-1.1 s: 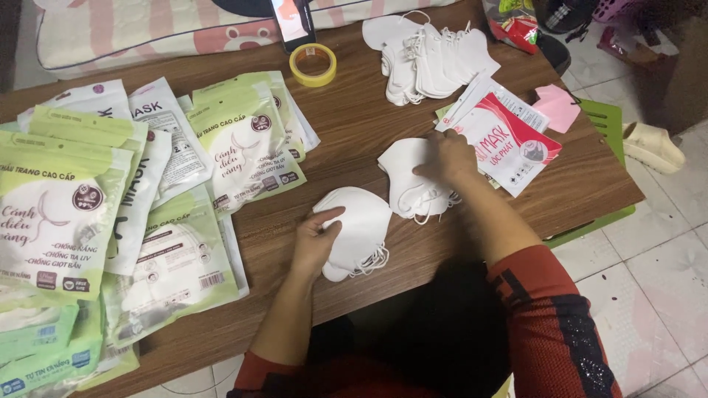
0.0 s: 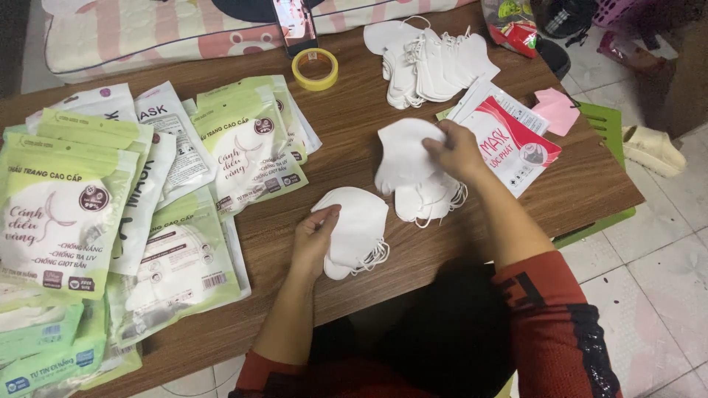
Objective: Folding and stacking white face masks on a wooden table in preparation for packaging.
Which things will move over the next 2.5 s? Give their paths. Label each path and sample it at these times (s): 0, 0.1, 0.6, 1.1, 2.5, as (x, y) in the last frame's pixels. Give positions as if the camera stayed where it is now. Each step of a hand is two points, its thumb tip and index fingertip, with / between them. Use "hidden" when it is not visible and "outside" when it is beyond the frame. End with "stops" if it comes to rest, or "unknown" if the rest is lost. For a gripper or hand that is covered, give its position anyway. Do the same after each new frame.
white face mask: (409, 157) (401, 156) (352, 225) (357, 223) hidden
white face mask: hidden hidden (423, 168) (414, 178) (360, 205)
left hand: (337, 211)/(337, 205) (335, 208)/(337, 204) (330, 206)/(336, 209) (334, 203)/(338, 205) (316, 203)/(332, 202)
right hand: (422, 143)/(426, 135) (418, 146)/(420, 140) (361, 200)/(363, 199) (415, 179)/(431, 145) (378, 178)/(382, 174)

